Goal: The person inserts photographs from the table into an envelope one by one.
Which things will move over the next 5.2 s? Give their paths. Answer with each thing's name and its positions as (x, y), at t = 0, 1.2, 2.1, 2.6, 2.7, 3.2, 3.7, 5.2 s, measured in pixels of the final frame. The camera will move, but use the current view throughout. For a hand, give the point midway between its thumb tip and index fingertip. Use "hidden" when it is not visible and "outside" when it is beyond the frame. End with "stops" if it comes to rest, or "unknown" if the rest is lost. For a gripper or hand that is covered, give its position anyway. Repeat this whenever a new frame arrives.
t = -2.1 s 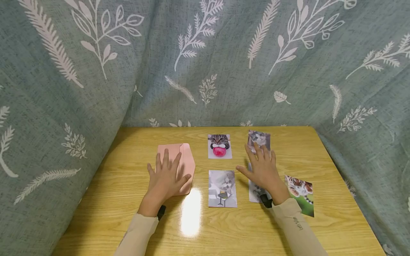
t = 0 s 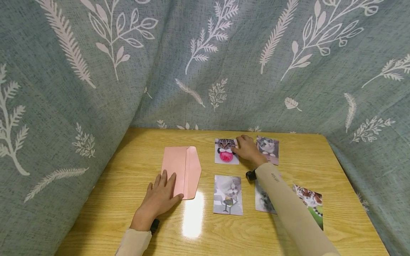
photo of tabby cat with pink rose: (227, 151) (228, 150) (225, 149) (215, 152) (213, 154) (205, 159) (199, 162) (190, 169)
right hand: (228, 143) (233, 139) (231, 138) (222, 141) (220, 142) (211, 147) (205, 150) (189, 156)

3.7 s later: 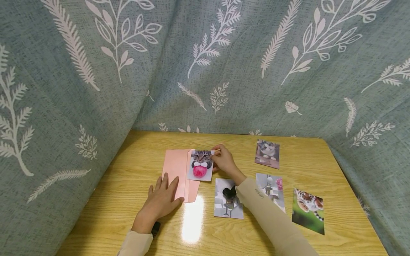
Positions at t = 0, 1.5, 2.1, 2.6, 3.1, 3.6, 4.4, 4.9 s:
photo of tabby cat with pink rose: (201, 165) (191, 171) (189, 172) stops
right hand: (206, 153) (190, 158) (186, 158) (192, 157) (191, 162) (187, 163) (184, 163) (192, 159)

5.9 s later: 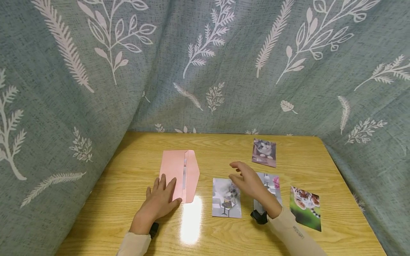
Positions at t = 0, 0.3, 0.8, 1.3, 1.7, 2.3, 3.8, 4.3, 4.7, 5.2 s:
gray photo of animal with small table: (226, 198) (226, 198) (226, 198) (227, 197) (229, 195) (227, 190) (201, 174) (196, 174) (193, 175) (191, 176)
right hand: (224, 170) (229, 176) (230, 184) (231, 184) (232, 180) (231, 173) (206, 159) (201, 160) (198, 160) (193, 160)

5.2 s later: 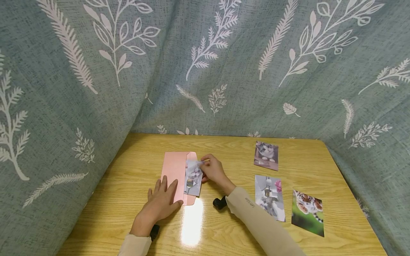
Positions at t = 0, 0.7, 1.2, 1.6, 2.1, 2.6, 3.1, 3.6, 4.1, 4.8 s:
right hand: (195, 162) (190, 161) (191, 162) (193, 169) (193, 172) (190, 172) (187, 171) (184, 171) stops

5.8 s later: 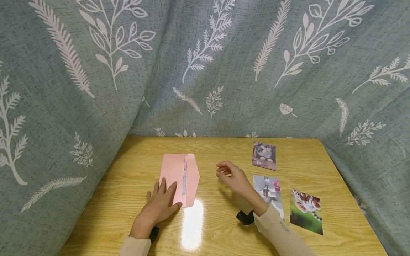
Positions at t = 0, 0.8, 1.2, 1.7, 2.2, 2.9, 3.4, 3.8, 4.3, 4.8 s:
gray photo with pink corner: (269, 195) (269, 195) (269, 195) (269, 195) (268, 197) (266, 197) (261, 192) (252, 187) (243, 183) (231, 179)
right hand: (211, 169) (251, 168) (266, 173) (269, 183) (270, 182) (268, 176) (265, 172) (258, 168) (250, 164) (237, 160)

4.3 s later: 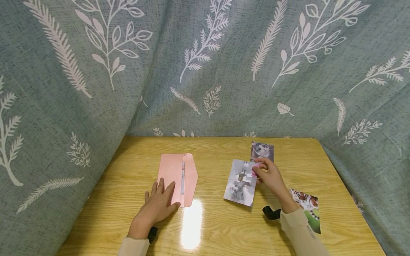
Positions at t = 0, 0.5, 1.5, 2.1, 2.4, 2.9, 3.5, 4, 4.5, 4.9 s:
gray photo with pink corner: (241, 183) (229, 178) (205, 172) (198, 176) (195, 178) (192, 179) (190, 180) stops
right hand: (248, 164) (235, 159) (211, 155) (204, 158) (201, 160) (196, 161) (191, 162) (187, 162) stops

